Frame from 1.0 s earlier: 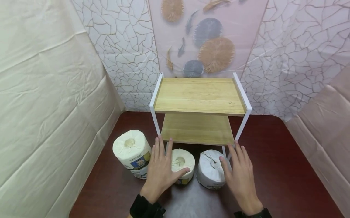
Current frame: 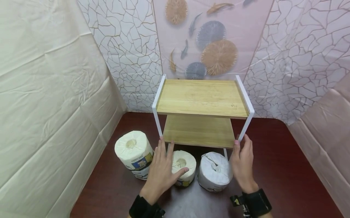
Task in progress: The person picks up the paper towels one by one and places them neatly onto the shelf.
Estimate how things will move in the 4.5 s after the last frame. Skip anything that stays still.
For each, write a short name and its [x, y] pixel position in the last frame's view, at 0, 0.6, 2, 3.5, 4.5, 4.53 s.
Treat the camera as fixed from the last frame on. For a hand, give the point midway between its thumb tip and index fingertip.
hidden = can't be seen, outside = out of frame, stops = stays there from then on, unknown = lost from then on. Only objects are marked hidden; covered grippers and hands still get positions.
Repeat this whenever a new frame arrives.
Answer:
left hand: [184, 154] [183, 153] [172, 147] [138, 149] [136, 155] [136, 155]

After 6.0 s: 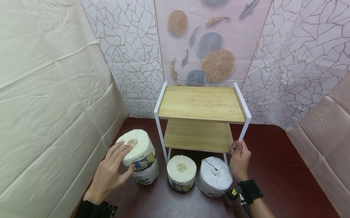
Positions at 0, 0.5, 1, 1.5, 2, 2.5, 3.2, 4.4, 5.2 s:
cream paper roll with blue cartoon wrapper: [137, 150] [136, 149] [136, 148] [137, 146] [139, 143] [141, 140] [144, 136] [159, 124] [164, 117]
left hand: [136, 154] [135, 152] [134, 152] [134, 150] [136, 148] [138, 146] [139, 140] [153, 127] [156, 119]

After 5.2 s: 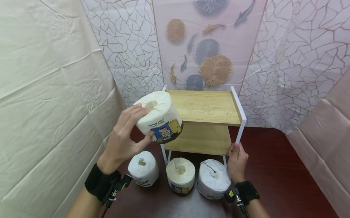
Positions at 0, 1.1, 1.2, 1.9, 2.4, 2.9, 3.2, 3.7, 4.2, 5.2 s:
cream paper roll with blue cartoon wrapper: [159, 117] [170, 108] [170, 107] [171, 101] [172, 98] [173, 93] [174, 92] stops
left hand: [153, 121] [168, 112] [169, 112] [170, 104] [172, 100] [174, 93] [176, 93] [179, 91] [181, 91] [174, 86]

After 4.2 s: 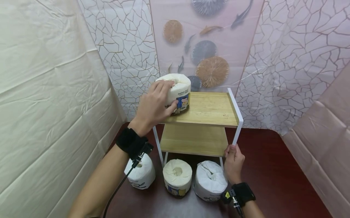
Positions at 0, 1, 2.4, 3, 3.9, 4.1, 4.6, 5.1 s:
left hand: [178, 92] [172, 87] [173, 89] [175, 88] [170, 89] [170, 88] [170, 89] [177, 88]

